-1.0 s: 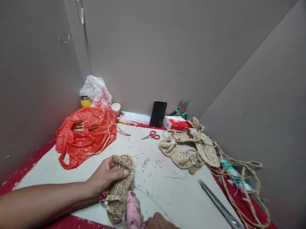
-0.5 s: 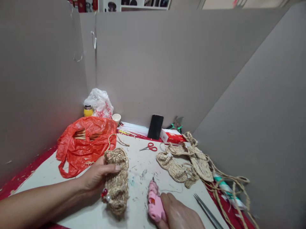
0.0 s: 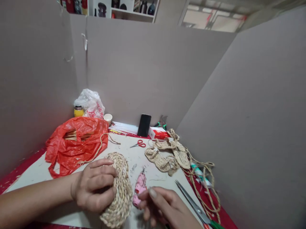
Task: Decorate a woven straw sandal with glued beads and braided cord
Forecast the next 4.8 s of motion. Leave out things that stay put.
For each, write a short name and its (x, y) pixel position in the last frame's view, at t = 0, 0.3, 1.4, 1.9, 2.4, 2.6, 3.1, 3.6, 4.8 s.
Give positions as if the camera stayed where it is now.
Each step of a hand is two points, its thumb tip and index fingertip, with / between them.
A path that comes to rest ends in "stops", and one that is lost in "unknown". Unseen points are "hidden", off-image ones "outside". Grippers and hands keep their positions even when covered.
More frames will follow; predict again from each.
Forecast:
woven straw sandal with beads: (118, 190) (129, 194) (120, 175) (121, 173) (123, 172) stops
left hand: (111, 188)/(111, 198) (123, 214)/(123, 219) (120, 164)/(117, 158) unknown
right hand: (147, 188)/(138, 204) (137, 176)/(134, 191) (188, 195)/(185, 188) (198, 202)/(194, 199) (166, 175)/(163, 170) (154, 176)/(152, 170) unknown

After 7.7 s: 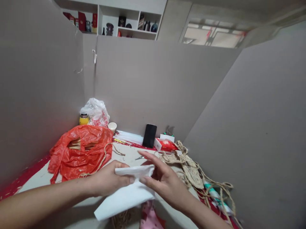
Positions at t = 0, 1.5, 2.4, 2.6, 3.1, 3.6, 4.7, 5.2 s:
woven straw sandal with beads: (122, 219) (122, 219) (124, 199) (125, 199) (124, 201) (124, 201) (116, 198) (114, 196)
white tissue sheet: (127, 193) (118, 158) stops
small crumpled piece of white tissue: hidden (141, 189) (152, 194) (142, 194) hidden hidden (145, 217) (123, 219)
left hand: (139, 182)/(134, 186) (149, 175)/(142, 176) (126, 185)/(122, 189) (126, 183)/(123, 191) (126, 192)/(124, 192) (126, 188)/(123, 192) (108, 227)/(114, 186) (104, 223)/(114, 183)
right hand: (143, 176)/(139, 159) (152, 176)/(148, 166) (146, 187)/(145, 193) (136, 189)/(133, 191) (130, 193)/(129, 203) (130, 199)/(124, 194) (147, 209)/(146, 212) (130, 215)/(125, 218)

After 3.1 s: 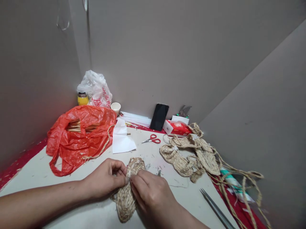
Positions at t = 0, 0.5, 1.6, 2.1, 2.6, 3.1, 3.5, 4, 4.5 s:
woven straw sandal with beads: (128, 190) (128, 189) (119, 185) (116, 183) (113, 184) (112, 180) (110, 180) (106, 177) (104, 181)
small crumpled piece of white tissue: hidden hidden (154, 212) (127, 212) (114, 204) (114, 208) (114, 211) (117, 203) (112, 207)
left hand: (131, 181)/(128, 180) (131, 177)/(127, 180) (110, 214)/(116, 173) (106, 211)/(116, 170) (107, 204)/(112, 161) (104, 197)/(111, 160) (105, 196)/(114, 164) (104, 191)/(111, 161) (105, 196)/(111, 168)
right hand: (135, 182)/(134, 191) (135, 188)/(128, 182) (156, 203)/(155, 206) (135, 209)/(129, 211) (123, 202)/(116, 203) unknown

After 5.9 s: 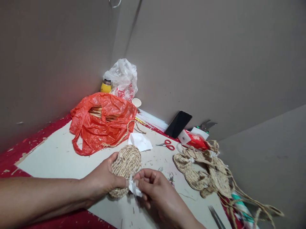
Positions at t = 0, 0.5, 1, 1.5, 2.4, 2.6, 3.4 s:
woven straw sandal with beads: (125, 170) (125, 171) (125, 171) (125, 173) (162, 182) hidden hidden
small crumpled piece of white tissue: (135, 188) (146, 179) (138, 192) (136, 187) (181, 189) (201, 191) (259, 206)
left hand: (132, 185)/(130, 156) (129, 185)/(130, 158) (125, 182)/(129, 157) (130, 185)/(131, 160) (155, 181)/(148, 136) (228, 203)/(191, 127) (250, 181)/(207, 122)
right hand: (134, 181)/(135, 185) (154, 172)/(151, 172) (140, 192)/(138, 188) (137, 182)/(135, 188) (207, 195)/(190, 186) (213, 214)/(189, 201) (238, 194)/(210, 183)

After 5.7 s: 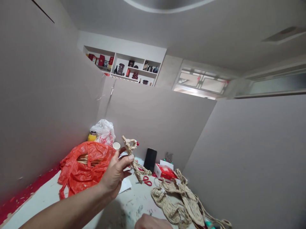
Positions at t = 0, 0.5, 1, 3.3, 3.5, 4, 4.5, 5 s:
woven straw sandal with beads: (134, 160) (128, 186) (114, 202) (114, 202) (114, 202) (114, 202) (114, 205) (116, 200)
small crumpled piece of white tissue: hidden (151, 200) (149, 189) outside outside outside hidden hidden
left hand: (132, 156)/(129, 147) (128, 176)/(132, 184) unknown

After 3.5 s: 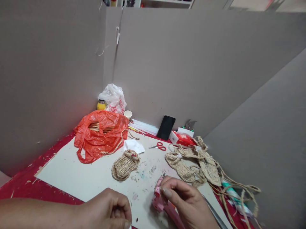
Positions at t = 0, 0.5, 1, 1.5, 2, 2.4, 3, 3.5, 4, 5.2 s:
woven straw sandal with beads: (125, 165) (125, 165) (126, 166) (127, 162) (132, 160) (132, 164) (127, 174) (124, 177) (129, 176) (124, 164)
small crumpled piece of white tissue: (130, 226) (99, 221) hidden hidden hidden hidden hidden hidden hidden hidden
left hand: (126, 228)/(128, 227) (112, 177)/(100, 181) (115, 171)/(115, 168) (118, 165)/(120, 163) (123, 163)/(122, 157) (124, 161)/(126, 158) (122, 171)/(127, 160) (121, 177)/(129, 163) (127, 179)/(127, 170) (127, 167)/(130, 156)

